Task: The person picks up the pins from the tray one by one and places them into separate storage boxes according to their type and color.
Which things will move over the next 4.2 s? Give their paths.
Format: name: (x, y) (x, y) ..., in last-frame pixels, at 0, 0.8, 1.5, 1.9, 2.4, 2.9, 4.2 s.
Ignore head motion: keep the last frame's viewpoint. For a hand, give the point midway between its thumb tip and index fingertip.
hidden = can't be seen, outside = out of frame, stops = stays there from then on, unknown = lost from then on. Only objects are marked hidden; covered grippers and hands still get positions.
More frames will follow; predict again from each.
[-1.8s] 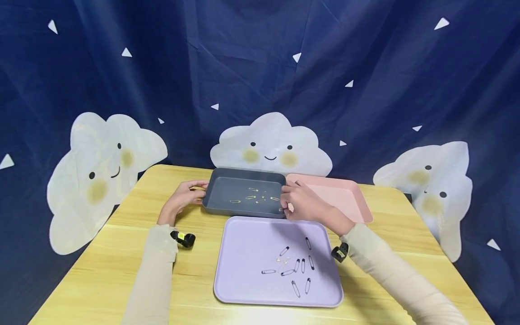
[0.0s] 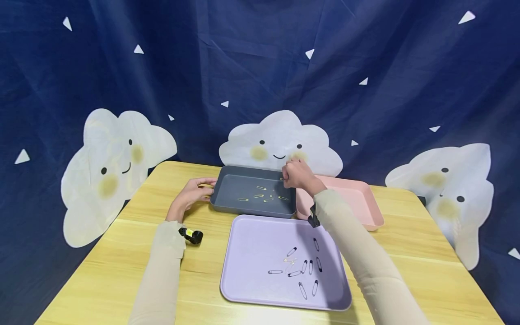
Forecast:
right hand: (288, 182) (288, 187) (285, 185) (285, 187) (285, 192) (285, 205) (301, 261)

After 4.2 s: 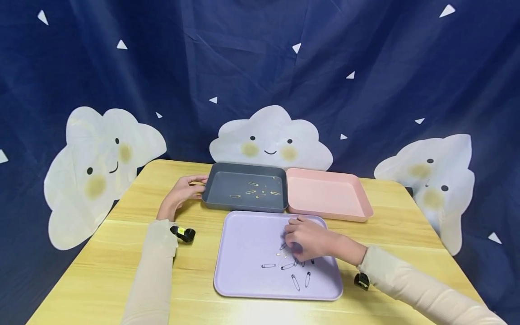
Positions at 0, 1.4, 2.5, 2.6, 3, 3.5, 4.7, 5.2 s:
small gold safety pin: (281, 254) (280, 253) (280, 253) (280, 253) (277, 248) (277, 217) (241, 171) (235, 173)
right hand: (292, 255) (285, 253) (288, 254) (288, 254) (284, 247) (278, 214) (245, 173) (239, 176)

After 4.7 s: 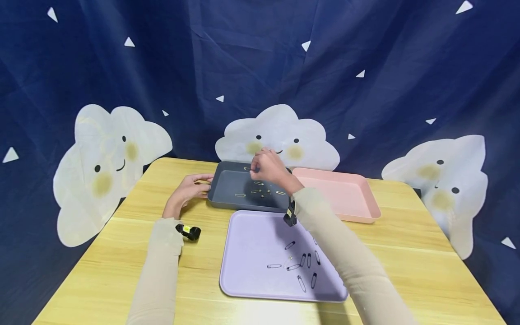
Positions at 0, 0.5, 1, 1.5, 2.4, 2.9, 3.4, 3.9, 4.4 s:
small gold safety pin: (247, 171) (240, 173) (243, 178) (243, 181) stops
right hand: (251, 172) (245, 176) (246, 180) (247, 180) (244, 178) (245, 181) (254, 196) (273, 221) (289, 245)

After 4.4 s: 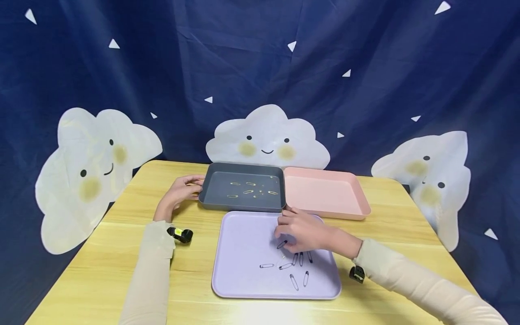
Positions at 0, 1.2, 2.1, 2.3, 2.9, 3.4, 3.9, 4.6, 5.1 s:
small gold safety pin: (284, 255) hidden (279, 255) (279, 255) (278, 247) (278, 220) (275, 188) (267, 171) (263, 169)
right hand: (280, 244) (279, 260) (281, 259) (282, 259) (282, 249) (281, 219) (278, 185) (273, 173) (268, 172)

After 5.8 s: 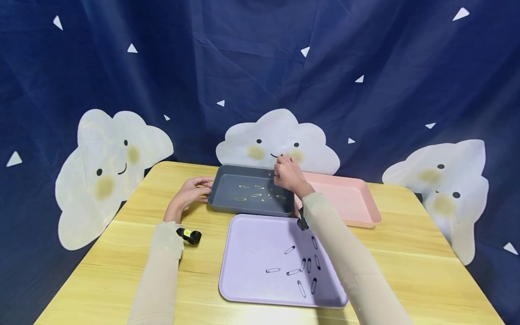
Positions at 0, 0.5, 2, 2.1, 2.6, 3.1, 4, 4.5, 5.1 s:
left hand: (210, 185) (211, 185) (210, 185) (210, 186) (215, 180) (280, 204) (289, 246) (288, 245) (287, 250)
right hand: (277, 177) (277, 178) (312, 173) (320, 174) (368, 178) (380, 193) (375, 205) stops

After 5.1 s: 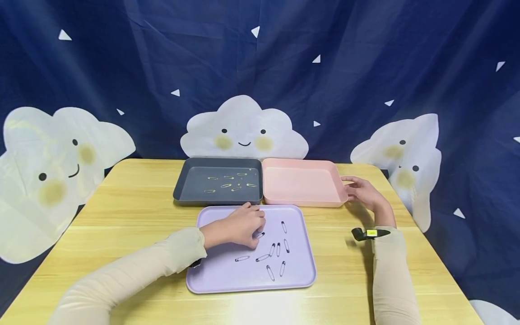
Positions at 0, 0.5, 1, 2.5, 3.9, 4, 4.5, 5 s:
black safety pin: (260, 236) (260, 234) (259, 236) (259, 237) (277, 176) (278, 174) (280, 176) (280, 178)
left hand: (254, 239) (255, 238) (254, 239) (254, 239) (272, 177) (273, 177) stops

